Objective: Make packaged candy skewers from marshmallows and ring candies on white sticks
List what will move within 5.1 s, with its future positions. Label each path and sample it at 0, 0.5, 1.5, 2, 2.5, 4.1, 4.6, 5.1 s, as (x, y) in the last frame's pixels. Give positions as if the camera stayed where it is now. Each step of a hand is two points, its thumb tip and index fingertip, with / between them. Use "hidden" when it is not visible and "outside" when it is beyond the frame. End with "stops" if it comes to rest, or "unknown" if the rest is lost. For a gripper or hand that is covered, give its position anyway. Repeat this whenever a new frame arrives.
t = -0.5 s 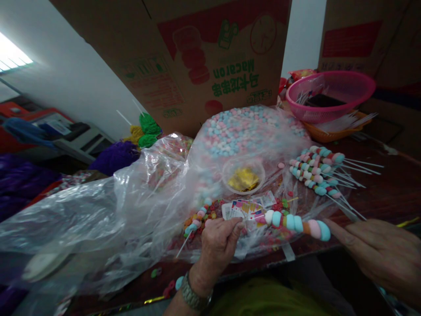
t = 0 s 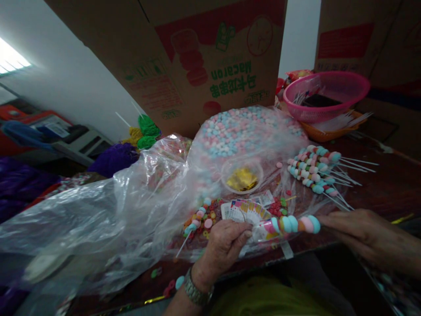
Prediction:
pastel marshmallow skewer with blue base: (284, 229) (275, 235) (256, 233) (249, 237) (239, 277) (213, 265) stops
clear printed candy wrapper: (268, 230) (271, 236) (260, 232) (252, 235) (239, 275) (213, 262) stops
left hand: (249, 236)/(253, 228) (275, 257)/(264, 247) (262, 254)/(255, 242) (260, 239)/(261, 242) (245, 229)/(252, 247) (219, 232)/(222, 240) (219, 235)/(222, 241) (220, 233)/(224, 238)

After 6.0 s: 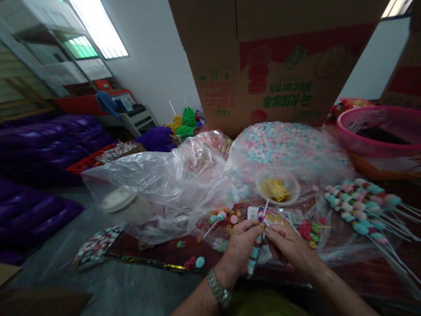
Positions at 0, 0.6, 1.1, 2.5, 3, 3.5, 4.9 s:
pastel marshmallow skewer with blue base: (255, 250) (256, 259) (262, 271) (260, 221) (411, 281) hidden hidden
clear printed candy wrapper: (255, 248) (257, 257) (263, 269) (260, 219) (411, 281) hidden hidden
gold twist tie: (262, 226) (265, 232) (271, 247) (255, 244) hidden hidden hidden
left hand: (269, 227)/(266, 233) (265, 239)/(269, 242) (274, 252)/(276, 253) (261, 229)/(267, 225) (270, 229)/(268, 222) (257, 217)/(251, 208) (292, 236)/(287, 237)
right hand: (262, 226)/(265, 244) (261, 231)/(267, 252) (271, 254)/(271, 267) (254, 237)/(261, 254) (364, 270)/(361, 267) unknown

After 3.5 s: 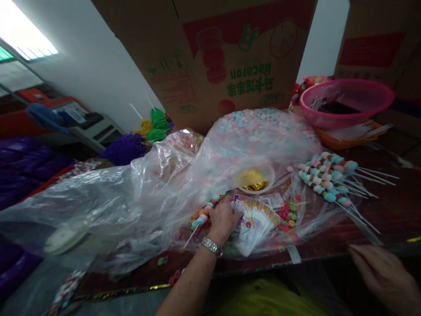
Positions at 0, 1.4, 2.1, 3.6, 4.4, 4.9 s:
pastel marshmallow skewer with pink base: hidden hidden hidden (299, 216) (290, 220) (282, 229)
clear printed candy wrapper: hidden (271, 216) (265, 214) (276, 216) (279, 220) (277, 230)
left hand: (239, 212)/(232, 204) (269, 226)/(265, 228) (250, 218)/(255, 219) (251, 217)/(258, 217) (275, 244)/(265, 208) (287, 263)/(276, 242)

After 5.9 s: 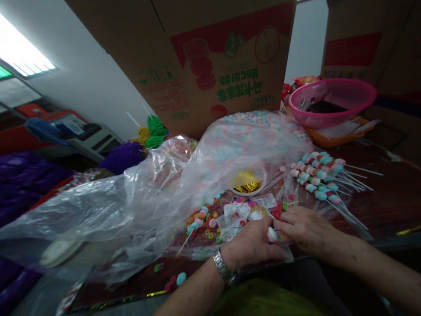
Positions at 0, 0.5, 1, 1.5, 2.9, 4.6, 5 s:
pastel marshmallow skewer with pink base: (268, 234) (265, 240) (265, 235) (265, 229) (217, 202) (235, 280) (231, 244)
clear printed candy wrapper: (268, 234) (265, 240) (265, 235) (265, 229) (219, 204) (235, 280) (231, 244)
left hand: (288, 258)/(277, 229) (263, 283)/(256, 261) (270, 250)/(260, 238) (260, 224)/(261, 225) (234, 205)/(247, 218) unknown
right hand: (283, 235)/(278, 231) (300, 231)/(287, 231) (289, 240)/(281, 243) (276, 237)/(279, 250) (249, 234)/(247, 240) (255, 252)/(239, 250) (251, 255)/(262, 275)

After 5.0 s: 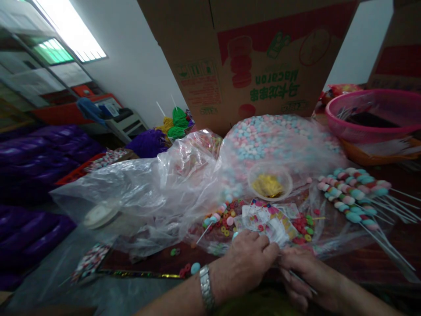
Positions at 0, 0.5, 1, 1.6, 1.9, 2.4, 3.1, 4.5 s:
pastel marshmallow skewer with pink base: (253, 246) (239, 247) (234, 256) (240, 249) (245, 250) (249, 252) (247, 262) (250, 285)
clear printed candy wrapper: (253, 246) (240, 244) (235, 253) (240, 248) (245, 248) (249, 251) (247, 260) (250, 281)
gold twist tie: hidden hidden hidden (272, 177) (248, 221) (254, 226) (252, 230) (243, 231)
left hand: (269, 263)/(271, 263) (246, 232)/(248, 239) (244, 228)/(245, 235) (248, 220)/(249, 224) (253, 223)/(256, 227) (255, 228)/(256, 242) (251, 226)/(249, 224) (243, 236)/(241, 218)
right hand: (274, 261)/(285, 286) (256, 184)/(257, 181) unknown

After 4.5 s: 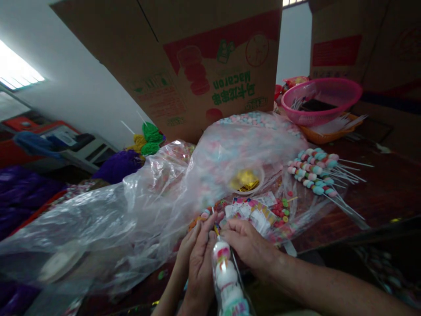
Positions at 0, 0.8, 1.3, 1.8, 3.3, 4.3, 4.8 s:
pastel marshmallow skewer with pink base: (229, 283) (222, 207) hidden hidden hidden hidden hidden
clear printed candy wrapper: (228, 279) (222, 208) hidden hidden hidden hidden hidden
pastel marshmallow skewer with pink tip: hidden hidden hidden hidden (307, 179) (292, 227) (281, 240)
clear printed candy wrapper: hidden hidden hidden (255, 212) (261, 215) (275, 233) (282, 240)
left hand: (219, 238)/(218, 221) (225, 228)/(236, 227) (245, 215)/(243, 211) (248, 214)/(247, 216) (250, 219)/(255, 218) (285, 256)/(271, 229) (305, 266)/(294, 248)
right hand: (219, 232)/(228, 240) (231, 232)/(240, 253) unknown

